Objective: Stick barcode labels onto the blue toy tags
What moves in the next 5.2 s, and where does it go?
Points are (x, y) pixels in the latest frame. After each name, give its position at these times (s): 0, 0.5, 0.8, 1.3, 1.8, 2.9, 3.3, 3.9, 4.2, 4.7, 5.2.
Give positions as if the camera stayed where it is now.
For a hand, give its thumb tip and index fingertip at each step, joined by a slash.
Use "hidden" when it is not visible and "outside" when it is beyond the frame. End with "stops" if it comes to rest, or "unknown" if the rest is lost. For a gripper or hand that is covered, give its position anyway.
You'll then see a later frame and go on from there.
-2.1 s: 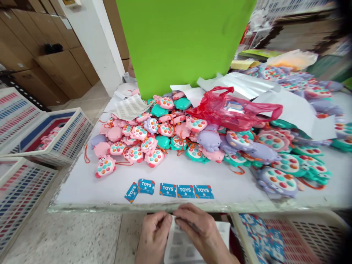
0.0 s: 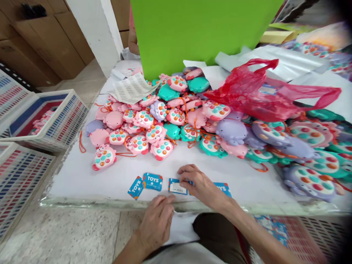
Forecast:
white barcode label sheet: (183, 227) (183, 227) (184, 226) (184, 226) (184, 226) (184, 229) (185, 230) (194, 246) (202, 247) (201, 243) (199, 245)
left hand: (169, 213)/(176, 215) (170, 212)/(176, 214) (170, 211)/(176, 215) (172, 210)/(176, 215) (171, 211)/(177, 213) (172, 209)/(178, 211) (172, 209)/(180, 211) (185, 217)/(179, 220) (188, 214)/(181, 212) (182, 211)/(174, 209) (176, 210)/(172, 211)
right hand: (182, 181)/(180, 188) (182, 182)/(181, 188) (183, 182)/(181, 189) (182, 183)/(181, 188) (181, 180)/(180, 186) (183, 180)/(185, 167) (184, 174)/(183, 163) (202, 220)/(204, 234) (206, 224)/(195, 221) (214, 226)/(203, 222) (218, 219)/(210, 219)

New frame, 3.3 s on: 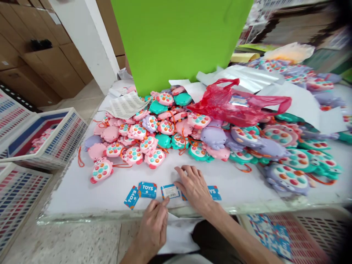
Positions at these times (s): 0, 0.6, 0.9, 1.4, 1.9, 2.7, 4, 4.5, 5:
white barcode label sheet: (179, 235) (186, 248) (193, 249) (193, 246) (191, 248) (194, 233) stops
blue toy tag: (184, 194) (184, 194) (184, 194) (184, 194) (184, 194) (184, 194) (192, 193) stops
left hand: (167, 216)/(174, 217) (176, 219)/(173, 225) (179, 218)/(175, 218) (175, 216)/(170, 216) (170, 216)/(168, 218) (188, 224)/(193, 230) (187, 221)/(192, 228) stops
right hand: (177, 181)/(175, 170) (193, 222)/(195, 237) (195, 226)/(186, 223) (204, 228)/(194, 224) (206, 219)/(199, 220) (193, 187)/(193, 193) (192, 189)/(192, 194) (192, 186)/(194, 194) (187, 183)/(188, 177)

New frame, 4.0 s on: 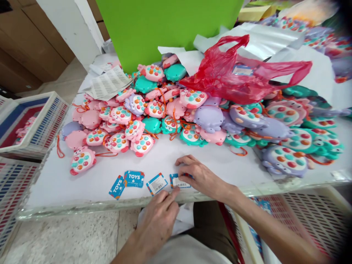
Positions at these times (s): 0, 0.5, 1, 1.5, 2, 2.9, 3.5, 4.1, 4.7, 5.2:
white barcode label sheet: (180, 219) (181, 217) (180, 217) (180, 221) (175, 225) (168, 234) (182, 241) (175, 246) (172, 252) (174, 250)
blue toy tag: (179, 180) (180, 180) (179, 181) (177, 180) (178, 184) (153, 179) stops
blue toy tag: (201, 181) (201, 181) (201, 181) (201, 181) (201, 181) (201, 181) (192, 182) stops
white barcode label: (181, 183) (181, 183) (180, 182) (178, 181) (179, 185) (154, 180) stops
left hand: (173, 209)/(177, 215) (173, 208)/(176, 214) (173, 208)/(176, 214) (172, 209)/(176, 216) (163, 228)/(168, 234) (142, 219)/(140, 196) (163, 218)/(164, 234) (158, 229)/(164, 239) (166, 225)/(169, 238) (167, 227)/(172, 239)
right hand: (180, 176)/(180, 182) (180, 174)/(182, 182) (175, 170)/(176, 165) (175, 177)/(178, 171) (184, 198)/(174, 180) (191, 217)/(194, 228) (204, 198)/(192, 184) (188, 227)/(187, 236) (182, 237)/(171, 229) (180, 232)/(170, 226)

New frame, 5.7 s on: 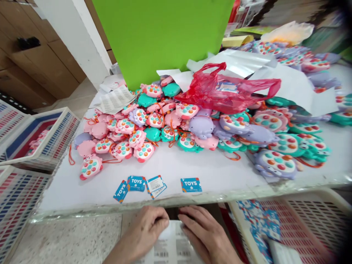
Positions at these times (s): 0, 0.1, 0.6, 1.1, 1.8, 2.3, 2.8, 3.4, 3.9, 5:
white barcode label sheet: (173, 244) (173, 245) (170, 243) (171, 241) (171, 241) (190, 235) (196, 216) (198, 211) (200, 208) (190, 205)
white barcode label: hidden hidden hidden hidden hidden (199, 187) (193, 186) stops
left hand: (167, 222)/(169, 234) (166, 222)/(168, 234) (168, 222)/(170, 232) (165, 220)/(166, 229) (164, 219)/(165, 229) (175, 224)/(183, 229) (178, 223)/(188, 221) (179, 221)/(189, 219) (178, 219)/(188, 217) (177, 215)/(186, 216)
right hand: (188, 230)/(178, 220) (190, 233)/(179, 224) (190, 235)/(178, 227) (195, 232)/(186, 225) (193, 228)/(184, 218) (209, 185)/(207, 189) (198, 179)/(197, 186) (199, 178)/(198, 185) (199, 179)/(198, 186) (198, 183)/(200, 166)

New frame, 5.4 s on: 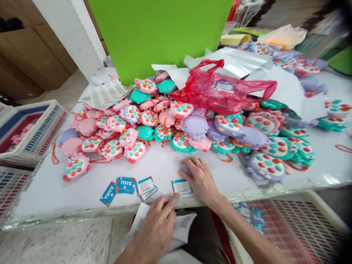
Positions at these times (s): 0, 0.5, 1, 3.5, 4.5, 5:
white barcode label sheet: (177, 227) (159, 244) stops
blue toy tag: (125, 186) (125, 186) (125, 186) (122, 188) (157, 180) (179, 179)
left hand: (164, 222)/(175, 220) (156, 232)/(161, 228) (175, 222)/(178, 208) (115, 233)/(124, 235) (137, 217)/(147, 212) (151, 214)/(158, 208)
right hand: (180, 174)/(179, 167) (186, 190)/(183, 184) (191, 184)/(183, 184) (124, 198)/(120, 185) (165, 185)/(154, 175) (186, 183)/(175, 176)

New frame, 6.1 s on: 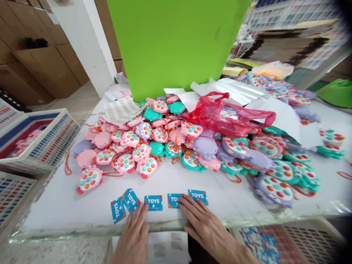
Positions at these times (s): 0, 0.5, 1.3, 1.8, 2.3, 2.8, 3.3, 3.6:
white barcode label sheet: (159, 248) (159, 248) outside outside outside outside stops
blue toy tag: (198, 197) (197, 202) (200, 204) stops
left hand: (141, 235)/(149, 229) (160, 239)/(166, 240) (176, 242)/(179, 256) (174, 242)/(175, 259) (172, 256)/(175, 263) (168, 242)/(167, 260) (171, 244)/(169, 262) (171, 243)/(170, 262)
right hand: (187, 224)/(177, 205) (199, 225)/(190, 203) (191, 247)/(186, 255) (197, 258)/(186, 251) (193, 248)/(194, 263) (200, 256)/(187, 247) (197, 249)/(185, 241) (202, 260)/(188, 251)

